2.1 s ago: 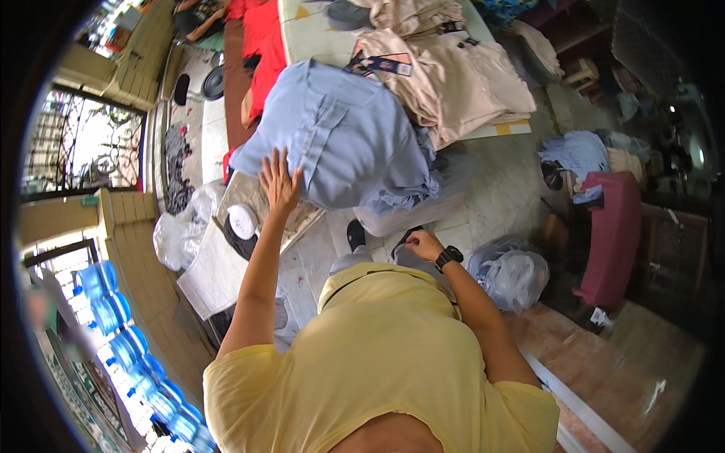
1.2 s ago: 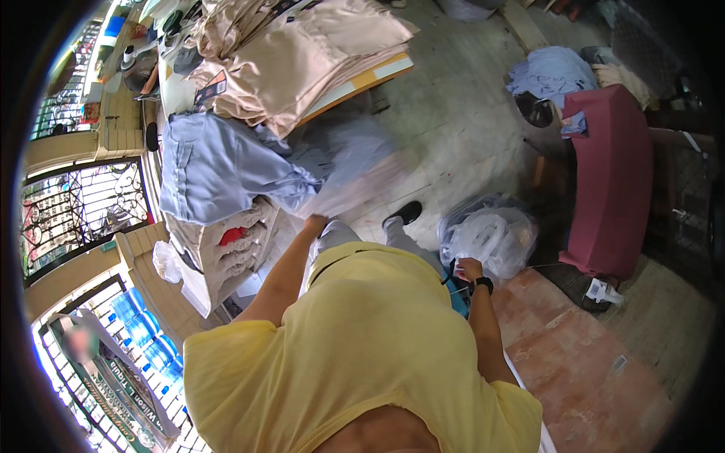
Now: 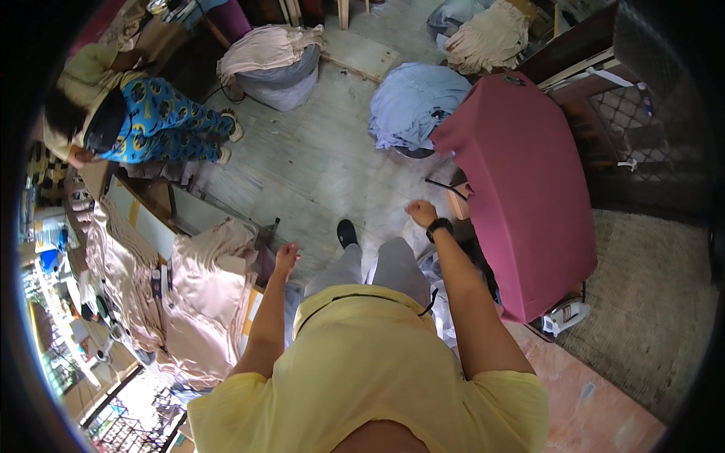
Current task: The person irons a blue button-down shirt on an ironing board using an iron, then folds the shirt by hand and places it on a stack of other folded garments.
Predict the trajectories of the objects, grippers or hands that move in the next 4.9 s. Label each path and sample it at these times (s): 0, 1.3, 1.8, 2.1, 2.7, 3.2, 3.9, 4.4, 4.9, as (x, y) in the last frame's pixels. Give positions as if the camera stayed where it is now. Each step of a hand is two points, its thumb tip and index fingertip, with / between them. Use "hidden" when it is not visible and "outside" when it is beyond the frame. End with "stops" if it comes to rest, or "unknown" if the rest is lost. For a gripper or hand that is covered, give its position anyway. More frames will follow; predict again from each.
light blue button-down shirt: (415, 102) (422, 104) (429, 90) (436, 64) (549, 204) (554, 196) (547, 209) (550, 199) (544, 191)
left hand: (295, 247)/(296, 248) (297, 256)/(297, 259) (277, 239)/(277, 242) (314, 125)/(311, 116) (465, 98)/(479, 97) (570, 110)/(577, 94) (512, 130)/(509, 123) (503, 166)/(515, 160) (498, 156)/(502, 155)
right hand: (404, 208)/(410, 208) (394, 133)/(394, 135) (402, 107)/(403, 108) (458, 54)/(454, 47) (658, 280)/(657, 279) (633, 228)/(637, 229) (543, 285)/(537, 283) (543, 260)/(555, 255) (545, 258)/(548, 258)

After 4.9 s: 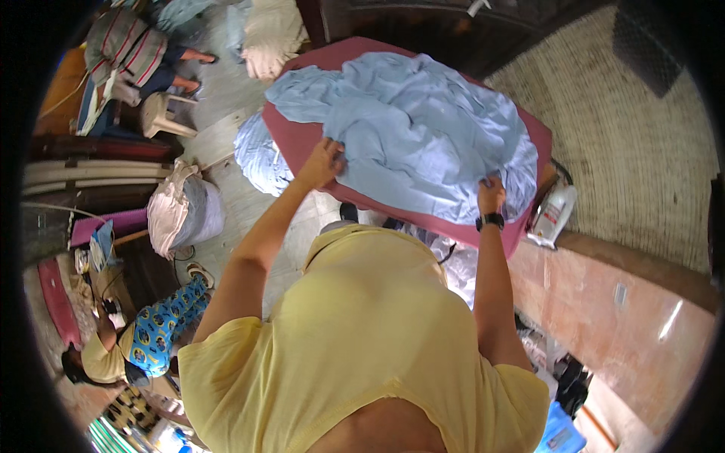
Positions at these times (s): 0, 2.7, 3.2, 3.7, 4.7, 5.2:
light blue button-down shirt: (410, 130) (184, 105) (140, 143) (418, 135) (418, 143) (417, 142)

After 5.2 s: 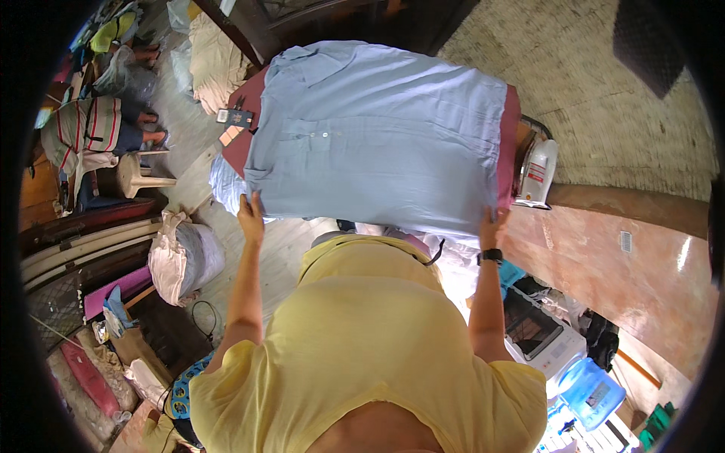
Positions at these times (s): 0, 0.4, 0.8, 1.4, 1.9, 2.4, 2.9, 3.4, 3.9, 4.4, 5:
left hand: (256, 195)/(253, 202) (256, 167)/(239, 164) (258, 77)/(246, 74) (328, 41)/(337, 32) (286, 64)/(275, 60) (270, 58)/(263, 63) (257, 81)/(247, 84) (248, 91)/(244, 98) (248, 93)/(238, 91) (284, 153)/(272, 153) (373, 118)/(380, 106)
right hand: (486, 205)/(501, 207) (495, 194)/(507, 192) (471, 88)/(484, 82) (485, 91)/(499, 88) (492, 85)/(499, 88) (497, 69)/(501, 77) (494, 106)/(509, 103) (488, 125)/(499, 125) (488, 150)/(502, 146) (495, 173)/(501, 170) (490, 188)/(493, 189)

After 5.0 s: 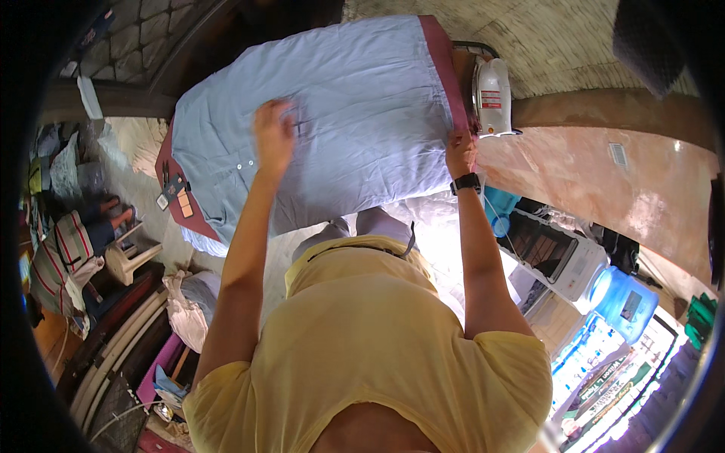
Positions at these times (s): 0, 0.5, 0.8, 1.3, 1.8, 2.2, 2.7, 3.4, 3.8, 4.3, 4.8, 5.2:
light blue button-down shirt: (323, 125) (348, 126) (353, 129) (337, 116) (308, 127) (315, 135) (304, 135) (312, 132) (316, 129) (315, 129) (312, 125) (317, 120)
left hand: (289, 120)/(289, 107) (414, 73)/(418, 69) (422, 73)/(425, 68) (430, 134)/(443, 119) (366, 160)/(368, 147) (229, 198)/(219, 200) (214, 215)/(207, 214) (220, 161)/(212, 170) (209, 159)/(204, 169) (205, 161)/(194, 165) (411, 132)/(420, 111) (428, 134)/(438, 117)
right hand: (451, 132)/(455, 133) (440, 145)/(447, 148) (444, 155)/(453, 157) (447, 166)/(454, 167) (425, 110)/(428, 97) (422, 105)/(432, 85) (424, 103)/(434, 83) (428, 107)/(432, 85) (439, 108)/(431, 86) (425, 98)/(427, 87) (433, 111)/(442, 99) (444, 126)/(451, 128)

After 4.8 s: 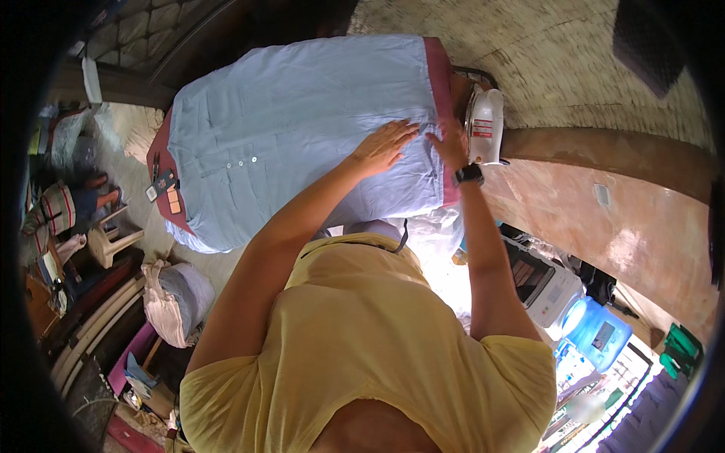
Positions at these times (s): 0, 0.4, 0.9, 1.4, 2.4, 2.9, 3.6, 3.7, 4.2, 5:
light blue button-down shirt: (308, 134) (313, 129) (321, 125) (323, 120) (308, 123) (313, 132) stops
white clothes iron: (485, 127) (485, 127) (485, 127) (485, 130) (439, 193) (487, 127) (477, 125) (479, 125) (487, 129) (487, 129)
left hand: (403, 154)/(415, 134) (420, 158)/(432, 141) (428, 167)/(442, 147) (430, 162)/(442, 147) (419, 132)/(433, 123) unknown
right hand: (428, 135)/(438, 124) (437, 151)/(443, 154) (436, 182)/(452, 180) (491, 110)/(501, 122) (444, 173)/(447, 178) (495, 99)/(496, 113) (481, 102)/(494, 109) (484, 105)/(498, 111) (692, 266)/(698, 228) (669, 328)/(683, 300)

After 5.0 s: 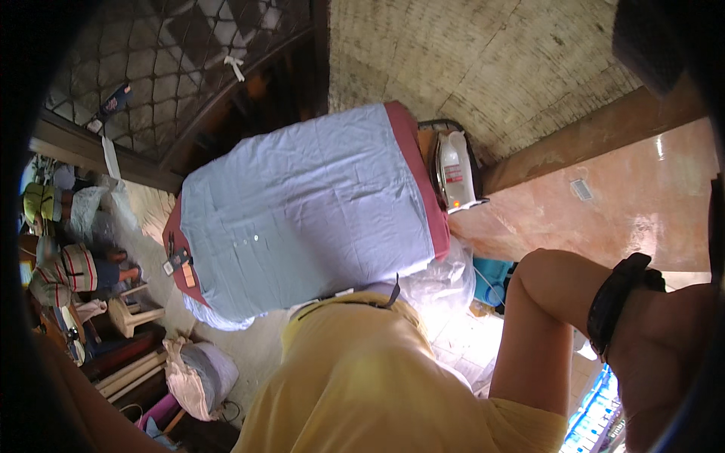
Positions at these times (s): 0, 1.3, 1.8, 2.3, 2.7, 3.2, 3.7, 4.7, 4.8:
light blue button-down shirt: (304, 210) (304, 210) (299, 206) (302, 201) (302, 198) (304, 201) (300, 199) (294, 193) (293, 194)
white clothes iron: (455, 171) (455, 171) (455, 171) (455, 171) (455, 171) (445, 165) (448, 223) (421, 232) (423, 231)
right hand: (684, 267)/(687, 228) (664, 232)/(673, 195) (418, 197)/(421, 198) (409, 206)/(414, 206) (416, 204)/(423, 209) (452, 149)/(465, 157) (445, 199)/(464, 198) (421, 209)/(441, 213) (418, 208)/(441, 208)

